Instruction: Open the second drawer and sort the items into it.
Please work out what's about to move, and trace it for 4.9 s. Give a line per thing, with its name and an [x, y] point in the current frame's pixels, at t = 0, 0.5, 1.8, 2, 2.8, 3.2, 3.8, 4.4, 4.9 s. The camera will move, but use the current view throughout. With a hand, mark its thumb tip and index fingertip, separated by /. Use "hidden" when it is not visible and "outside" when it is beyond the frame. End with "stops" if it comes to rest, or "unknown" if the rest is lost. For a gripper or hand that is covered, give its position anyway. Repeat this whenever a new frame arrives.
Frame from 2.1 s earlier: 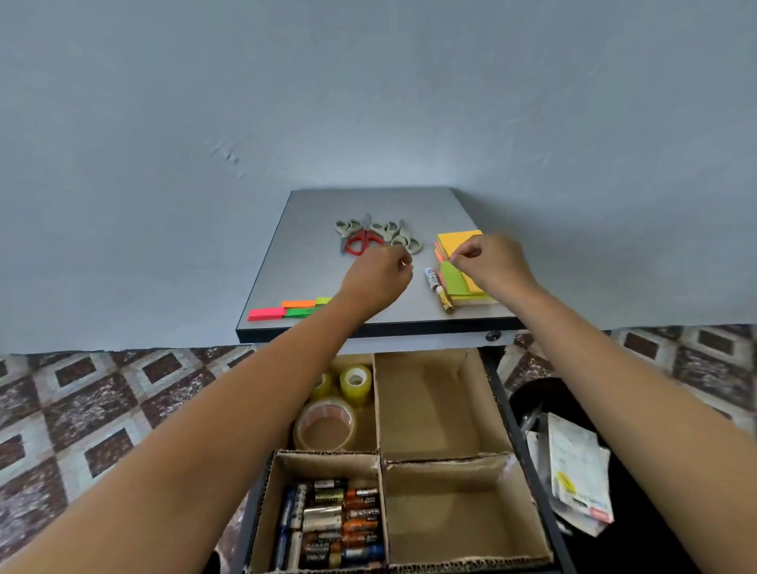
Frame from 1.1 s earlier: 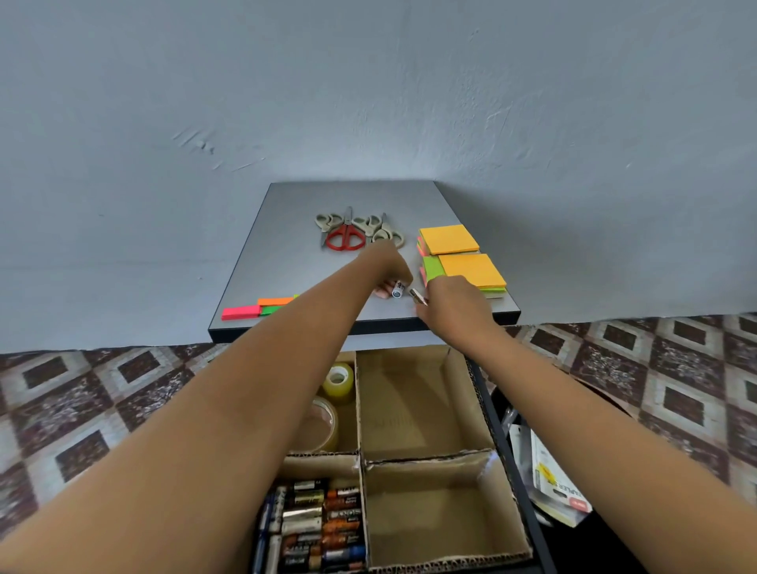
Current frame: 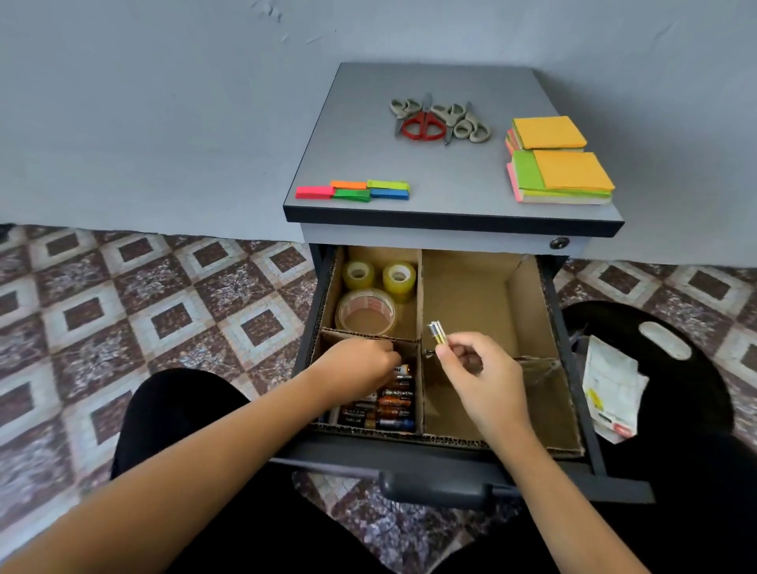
gold and silver battery: [439, 335] [441, 338] [438, 338] [438, 338] [402, 350] [371, 394] [385, 437] [387, 429] [387, 429]
left hand: [388, 376]/[384, 367] [375, 381]/[379, 378] [377, 361]/[378, 365] [379, 358]/[376, 365] [336, 317]/[330, 293] [338, 313]/[316, 282] [337, 314]/[317, 282] [337, 312]/[317, 280] [345, 305]/[334, 284]
right hand: [440, 349]/[439, 345] [441, 350]/[441, 344] [439, 349]/[437, 342] [438, 349]/[436, 343] [406, 360]/[399, 360] [373, 395]/[377, 392] [386, 426]/[388, 430] [370, 384]/[363, 386] [407, 291]/[398, 290]

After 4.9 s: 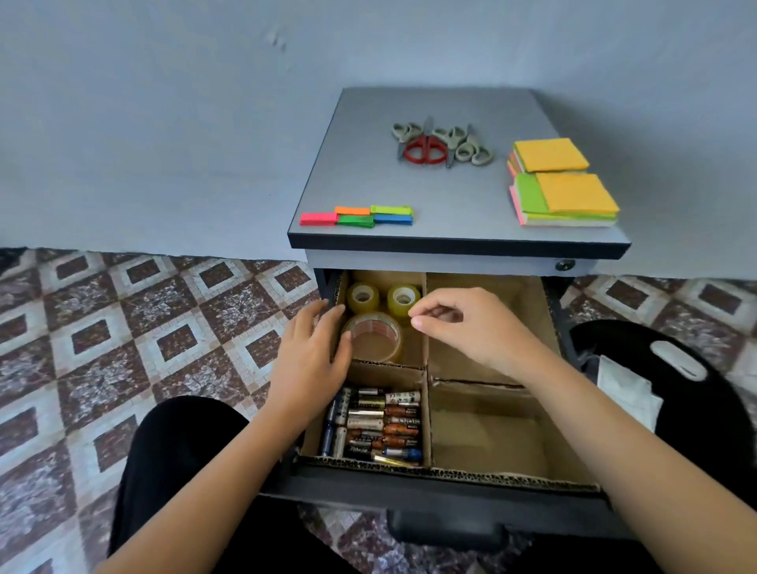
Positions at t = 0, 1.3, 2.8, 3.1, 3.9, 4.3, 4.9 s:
red-handled scissors: [426, 143] [428, 143] [437, 263] [455, 334] [486, 345] [486, 341] [479, 335]
cream-handled scissors: [472, 148] [464, 156] [542, 266] [540, 361] [534, 381] stops
left hand: [349, 332]/[338, 309] [435, 150]/[402, 140] [416, 305]/[420, 288] [442, 361]/[437, 346] [474, 368]/[472, 359] [482, 362]/[467, 336] [480, 365]/[468, 335]
right hand: [411, 319]/[402, 317] [457, 143]/[466, 145] [544, 264]/[536, 247] [542, 360]/[537, 344] [536, 382]/[535, 365] stops

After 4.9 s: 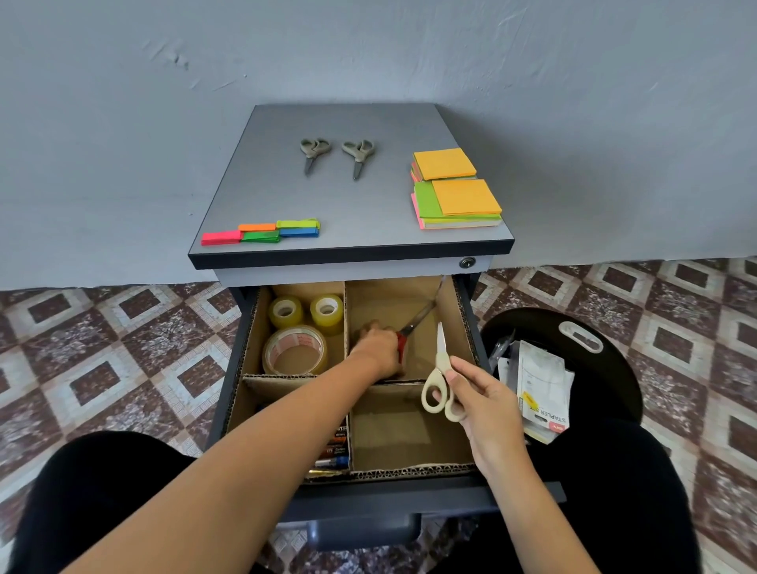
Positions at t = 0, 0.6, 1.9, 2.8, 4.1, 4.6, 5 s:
red-handled scissors: [402, 336] [386, 347] [386, 347] [385, 339] stops
cream-handled scissors: [444, 373] [407, 333] [378, 315] stops
left hand: [405, 364]/[394, 337] [287, 335]/[278, 311] [267, 343]/[238, 316] [267, 343]/[238, 316] [287, 166]/[280, 139] [316, 147]/[307, 144] [307, 154]/[299, 148]
right hand: [445, 373]/[445, 357] [409, 329]/[408, 320] [385, 315]/[385, 313] [390, 337]/[399, 345] [365, 167]/[374, 163] [356, 153]/[368, 157] [361, 149]/[368, 153]

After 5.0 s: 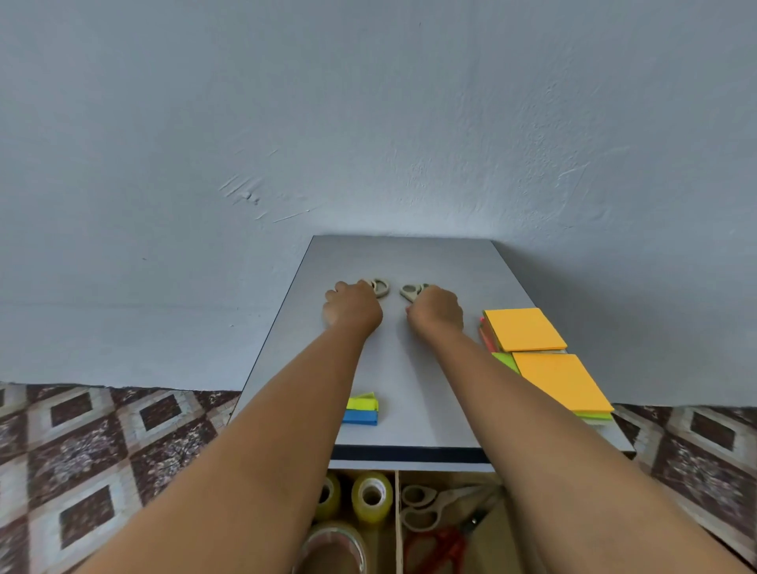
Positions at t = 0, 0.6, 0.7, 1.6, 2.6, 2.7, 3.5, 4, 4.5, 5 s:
cream-handled scissors: [373, 291] [379, 267] [384, 264] [462, 562] [484, 549] [484, 548] [487, 560] [489, 568] stops
cream-handled scissors: [415, 297] [421, 292] [424, 286] outside outside outside outside outside outside outside
left hand: [364, 300]/[355, 290] [380, 285]/[377, 284] [389, 282]/[385, 283] outside [460, 563]/[468, 557] [457, 559]/[465, 553] [312, 558]/[308, 522] [306, 559]/[270, 503] stops
right hand: [422, 298]/[428, 299] [414, 303]/[425, 311] [417, 298]/[425, 305] outside outside outside outside outside outside outside

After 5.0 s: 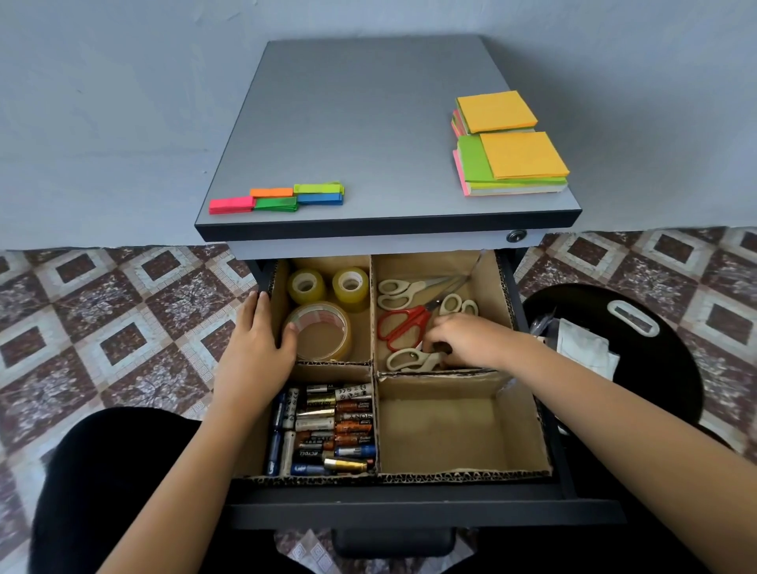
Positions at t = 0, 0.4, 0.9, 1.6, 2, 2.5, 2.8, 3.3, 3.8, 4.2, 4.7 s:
orange square sticky note pad: [523, 155] [523, 155] [523, 155] [523, 155] [523, 155] [523, 155] [523, 155] [523, 155] [523, 155] [523, 156] [527, 112]
left hand: [293, 321]/[261, 287] [293, 322]/[262, 287] [294, 321]/[261, 287] [293, 322]/[261, 287] [293, 321]/[261, 287] [292, 322]/[261, 287] [287, 319]/[261, 291] [377, 268]/[377, 244] [457, 152]/[456, 173] [471, 160]/[459, 178] [459, 163]/[457, 172]
right hand: [444, 354]/[423, 347] [454, 347]/[444, 346] [442, 355]/[438, 351] [433, 356]/[426, 350] [434, 361]/[430, 352] [438, 327]/[427, 319] [451, 286]/[440, 283] [480, 228]/[475, 225] [539, 140]/[555, 138] [530, 159]/[575, 170] [558, 122]/[568, 113]

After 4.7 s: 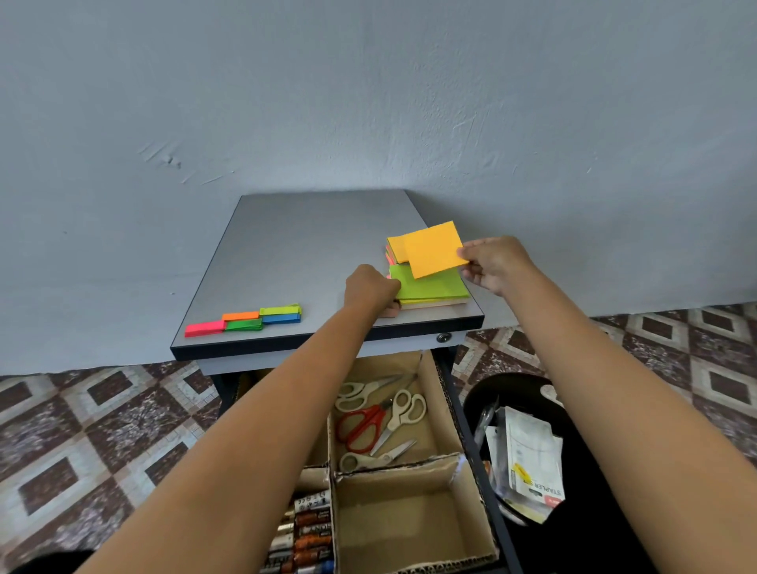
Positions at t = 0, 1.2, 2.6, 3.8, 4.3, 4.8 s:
orange square sticky note pad: [433, 250] [413, 248] stops
green rectangular sticky note pad: [428, 284] [428, 281] [429, 390] [466, 437] [455, 450] [406, 486]
yellow rectangular sticky note pad: [432, 301] [431, 300] [428, 426] [456, 477] [408, 462] [350, 490]
white rectangular note pad: hidden hidden [374, 408] [422, 526] [419, 540] [419, 540]
left hand: [391, 285]/[391, 291] [395, 286]/[389, 284] [376, 403]/[384, 390] [387, 527]/[394, 519] [396, 504]/[405, 496] [341, 487]/[352, 481]
right hand: [456, 255]/[460, 250] [449, 271]/[467, 274] [451, 384]/[447, 382] [489, 434]/[484, 432] [477, 444]/[467, 439] [432, 483]/[425, 468]

